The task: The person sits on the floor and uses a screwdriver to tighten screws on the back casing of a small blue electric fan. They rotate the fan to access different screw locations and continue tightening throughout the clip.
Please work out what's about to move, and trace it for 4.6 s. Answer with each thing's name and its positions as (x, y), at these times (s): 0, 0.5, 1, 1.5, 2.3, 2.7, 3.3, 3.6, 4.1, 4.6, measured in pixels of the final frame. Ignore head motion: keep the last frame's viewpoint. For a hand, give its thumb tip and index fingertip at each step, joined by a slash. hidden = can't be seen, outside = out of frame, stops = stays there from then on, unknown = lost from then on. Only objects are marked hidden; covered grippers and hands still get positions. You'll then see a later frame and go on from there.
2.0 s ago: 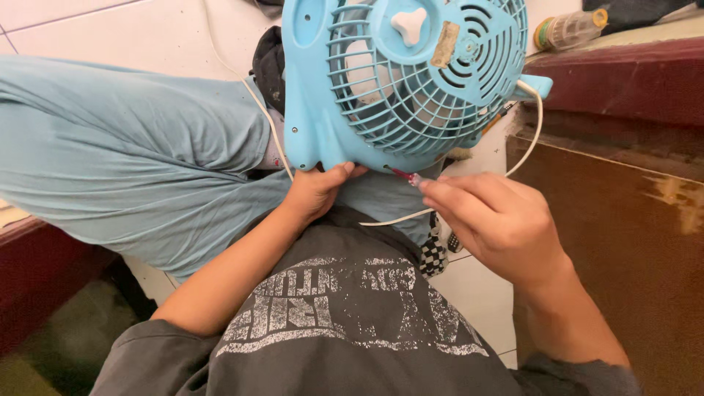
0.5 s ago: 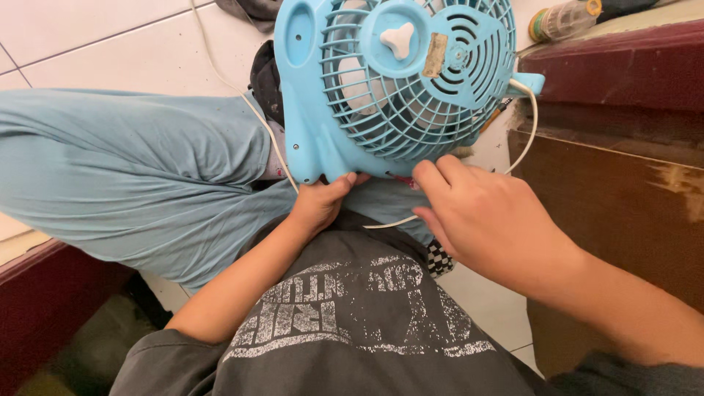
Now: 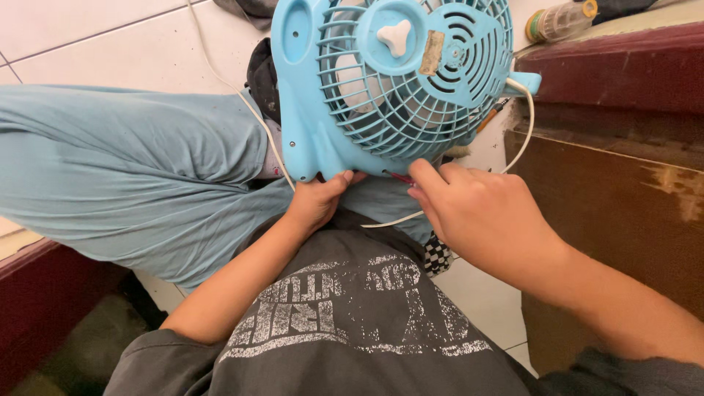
screwdriver with red shaft and clear handle: (414, 183) (412, 182) (411, 182) (410, 181) (426, 190) (416, 185) (405, 181) stops
left hand: (348, 174)/(340, 141) (350, 174)/(344, 143) (348, 171)/(341, 140) (359, 169)/(354, 149) (358, 168)/(346, 141) stops
right hand: (415, 198)/(433, 189) (410, 192)/(429, 190) (406, 192)/(432, 195) (432, 201)/(425, 190) (431, 202)/(432, 190) (425, 198)/(427, 190) (403, 188)/(419, 190) (428, 195)/(421, 178) (408, 190)/(425, 185) (419, 191)/(420, 187)

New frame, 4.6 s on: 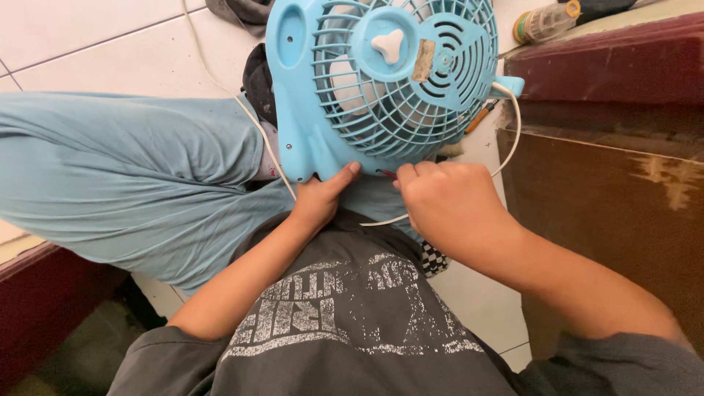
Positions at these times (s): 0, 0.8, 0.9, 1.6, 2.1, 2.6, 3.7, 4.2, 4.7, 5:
small blue electric fan: (384, 82) (387, 84) (387, 80) (387, 79) (389, 81) (391, 81) (396, 73) (384, 67) (368, 69) (369, 74)
screwdriver with red shaft and clear handle: (403, 178) (403, 180) (409, 180) (407, 179) (407, 180) (404, 177) (409, 182) (468, 182) (485, 175) (479, 172)
left hand: (354, 167)/(344, 148) (356, 169)/(347, 150) (355, 169)/(346, 148) (355, 167)/(345, 146) (356, 168)/(350, 152) (358, 168)/(351, 152) (362, 165)/(352, 147) (335, 158)/(333, 132) (300, 158)/(298, 105) (301, 161)/(298, 114)
right hand: (414, 187)/(415, 183) (402, 185)/(426, 188) (404, 194)/(422, 180) (411, 199)/(414, 180) (403, 190)/(425, 195) (413, 182)/(416, 181) (404, 189)/(431, 189) (464, 185)/(472, 168) (483, 179)/(490, 166) (476, 176)/(484, 170)

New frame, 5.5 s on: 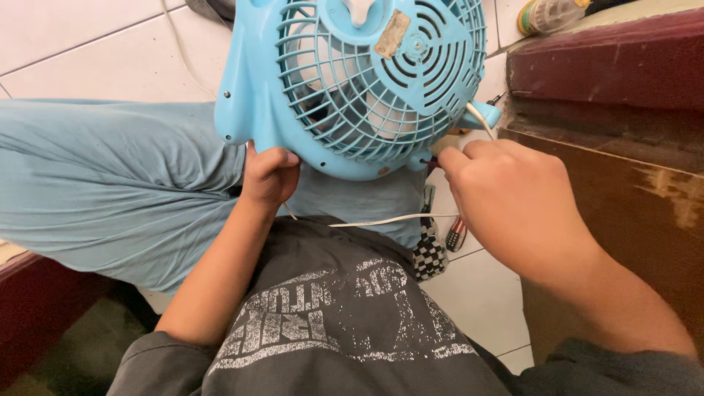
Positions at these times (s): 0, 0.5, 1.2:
left hand: (289, 159)/(283, 104) (352, 162)/(329, 117) (335, 151)/(328, 112)
right hand: (462, 183)/(459, 171) (449, 179)/(448, 160) (435, 199)/(449, 167)

